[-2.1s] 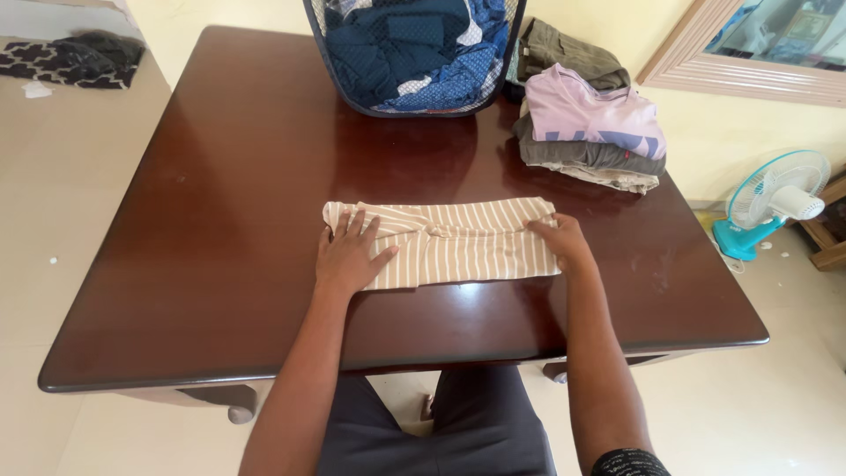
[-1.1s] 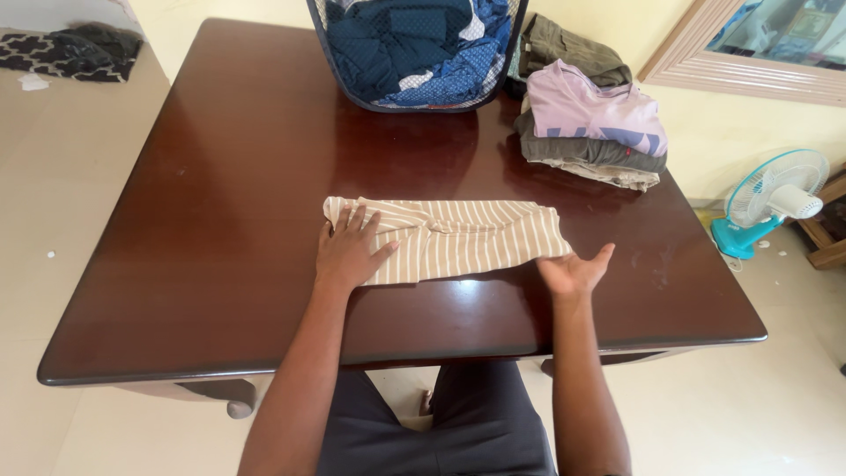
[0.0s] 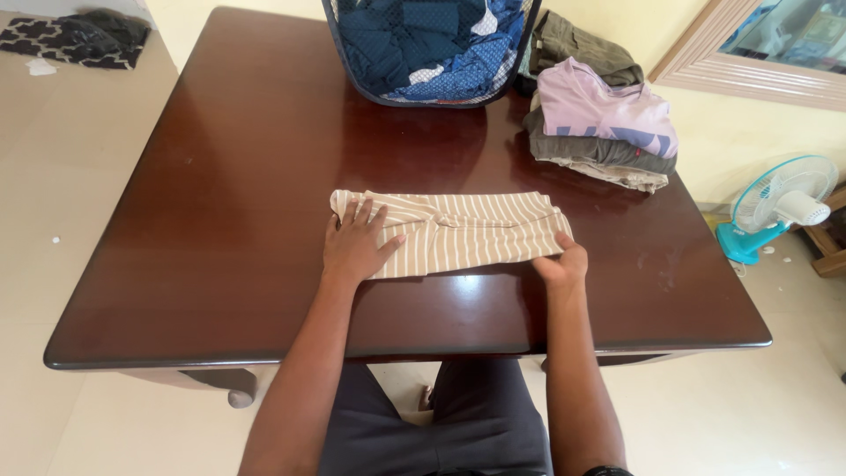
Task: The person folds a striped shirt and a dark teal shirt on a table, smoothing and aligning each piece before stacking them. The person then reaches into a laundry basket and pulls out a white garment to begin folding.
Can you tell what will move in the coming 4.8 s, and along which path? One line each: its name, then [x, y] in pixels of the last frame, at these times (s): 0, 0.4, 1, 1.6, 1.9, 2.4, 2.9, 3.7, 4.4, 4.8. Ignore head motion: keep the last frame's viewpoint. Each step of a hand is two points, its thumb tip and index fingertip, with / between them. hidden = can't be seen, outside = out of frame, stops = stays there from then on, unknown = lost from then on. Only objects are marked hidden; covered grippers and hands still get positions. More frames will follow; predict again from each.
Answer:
beige striped shirt: [449, 233] [449, 233] [437, 231] [414, 230] [426, 231] [442, 229] [426, 231] [416, 234] [420, 235] [444, 259]
left hand: [401, 238]/[381, 206] [402, 238]/[382, 206] [403, 238]/[381, 207] [402, 238]/[381, 206] [410, 200]/[397, 177] [440, 187]/[447, 178] [443, 170]/[453, 181] [428, 183]/[422, 194] [392, 196]/[397, 187] [386, 268]/[396, 256]
right hand: [559, 236]/[546, 223] [569, 226]/[552, 206] [509, 198]/[499, 182] [441, 262]/[441, 222] [498, 219]/[483, 214] [515, 215]/[500, 208] [469, 237]/[469, 207] [445, 274]/[437, 252] [466, 263]/[461, 253] [512, 250]/[489, 231]

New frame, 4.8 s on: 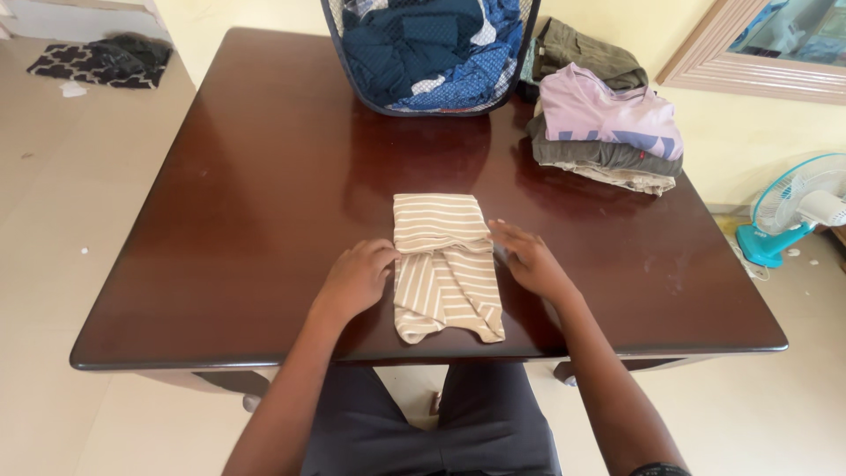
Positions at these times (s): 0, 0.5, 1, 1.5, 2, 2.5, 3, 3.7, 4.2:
beige striped shirt: [444, 264] [442, 263] [443, 239] [443, 215] [442, 222] stops
left hand: [387, 273]/[397, 262] [394, 315]/[405, 281] [409, 254]/[412, 245] [394, 198]/[392, 210] [405, 214]/[397, 208] [399, 209]/[395, 205] [413, 194]/[401, 193] [400, 198]/[397, 183] [410, 204]/[403, 201]
right hand: [512, 255]/[489, 237] [502, 312]/[477, 280] [486, 265]/[479, 259] [490, 205]/[480, 211] [488, 213]/[482, 218] [488, 216]/[490, 210] [479, 202]/[485, 205] [477, 207]/[494, 196] [489, 206]/[495, 200]

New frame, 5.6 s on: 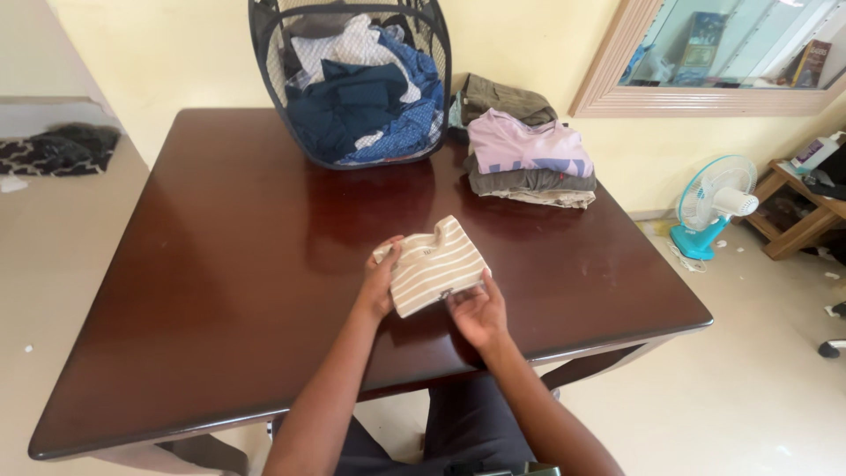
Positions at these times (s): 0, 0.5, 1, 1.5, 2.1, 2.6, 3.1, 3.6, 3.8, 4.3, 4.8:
beige striped shirt: [434, 270] [476, 275] [539, 270] [583, 168] [547, 90] [527, 137] [529, 130] [534, 120] [528, 130] stops
left hand: [398, 244]/[402, 240] [442, 250]/[441, 246] [484, 236]/[479, 230] [463, 236]/[448, 214] [460, 237]/[446, 214] [460, 235]/[445, 213] [463, 236]/[449, 214] [463, 233]/[453, 214] [463, 231]/[454, 213] [460, 230]/[452, 213] [453, 237]/[440, 218]
right hand: [488, 268]/[464, 268] [490, 279]/[484, 272] [555, 281]/[545, 275] [602, 177]/[589, 172] [565, 104]/[550, 96] [543, 140]/[586, 132] [530, 156]/[524, 130] [528, 144]/[527, 128] [516, 158]/[523, 135] [495, 171]/[528, 140] [495, 197]/[525, 165]

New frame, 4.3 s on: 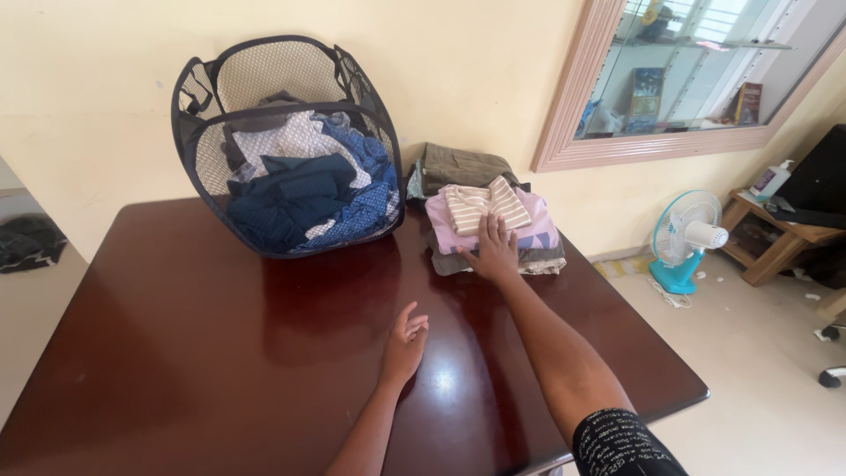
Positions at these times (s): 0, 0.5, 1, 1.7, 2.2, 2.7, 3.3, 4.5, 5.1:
black mesh laundry basket: [288, 149] [288, 149] [288, 149] [288, 149] [288, 149] [288, 149] [288, 149] [279, 164] [285, 181]
left hand: [425, 324]/[414, 303] [418, 333]/[402, 310] [336, 367]/[304, 338] [296, 368]/[260, 339] [297, 371]/[271, 349] [293, 372]/[267, 351] [291, 368]/[265, 348] [291, 369]/[266, 348] [280, 365]/[236, 334]
right hand: [457, 250]/[486, 214] [459, 277]/[486, 241] [440, 324]/[452, 290] [446, 328]/[453, 308] [361, 219]/[371, 174] [334, 166]/[345, 108] [322, 156]/[326, 89] [323, 227]/[318, 206] [337, 284]/[337, 264]

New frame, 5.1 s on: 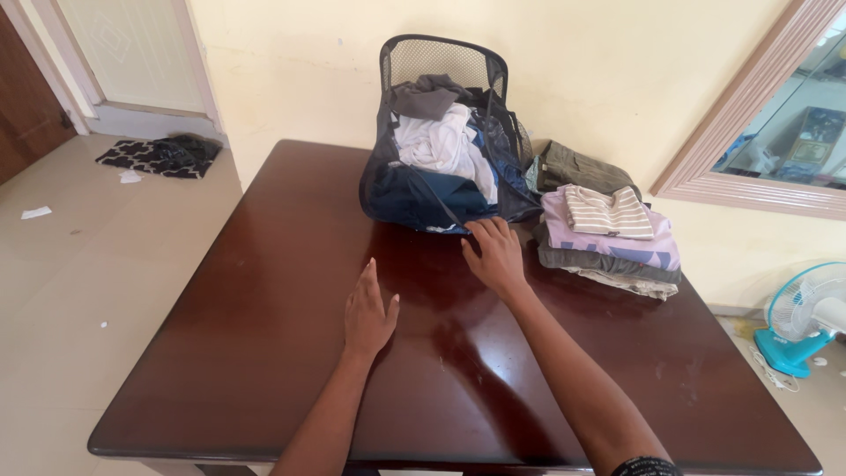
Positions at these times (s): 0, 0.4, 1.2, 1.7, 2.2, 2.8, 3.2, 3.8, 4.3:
dark teal shirt: [430, 196] [430, 196] [430, 196] [430, 196] [384, 200] [407, 145] [485, 74] [603, 238] [535, 370]
black mesh laundry basket: [444, 141] [445, 145] [440, 153] [428, 150] [425, 146] [422, 152] [428, 158] [425, 151] [440, 151]
left hand: [396, 297]/[371, 260] [405, 277]/[392, 244] [425, 275]/[426, 256] [427, 281]/[425, 258] [426, 282]/[421, 252] [423, 285]/[419, 251] [423, 286]/[418, 252] [418, 285]/[412, 253] [413, 277]/[411, 242]
right hand: [464, 241]/[468, 224] [463, 265]/[468, 248] [447, 239]/[461, 239] [417, 238]/[404, 189] [435, 211]/[426, 196] [469, 120]/[465, 112] [615, 23]/[620, 5] outside/[806, 117] [585, 319]/[611, 281]

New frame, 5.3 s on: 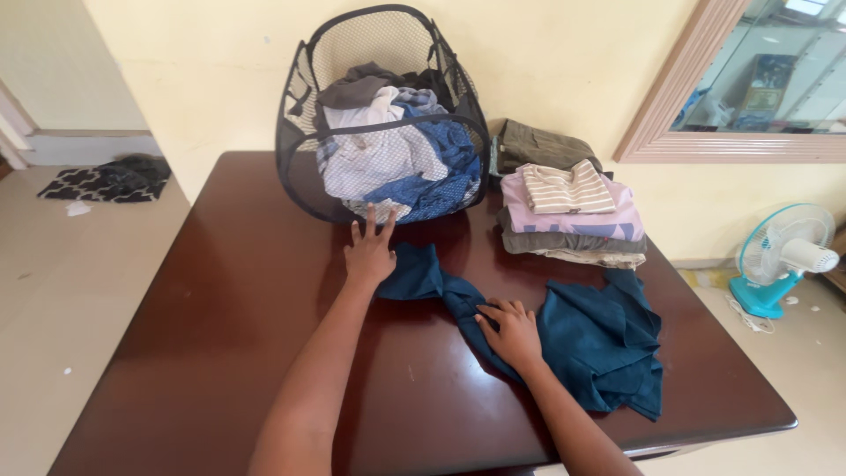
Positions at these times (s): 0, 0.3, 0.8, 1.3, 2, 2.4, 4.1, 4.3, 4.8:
dark teal shirt: [562, 333] [566, 330] [563, 335] [556, 336] [446, 248] [402, 223] [186, 320] [186, 330] [256, 298]
left hand: [393, 256]/[393, 210] [400, 236]/[404, 188] [401, 217]/[393, 170] [474, 312]/[471, 272] [344, 164]/[348, 146] [243, 110]/[240, 99] unknown
right hand: [479, 319]/[480, 308] [480, 321]/[483, 310] [479, 320]/[485, 311] [498, 286]/[504, 286] [523, 223]/[531, 214] [567, 161]/[576, 154] [366, 355]/[371, 349] [401, 324]/[395, 323] [487, 239]/[496, 248]

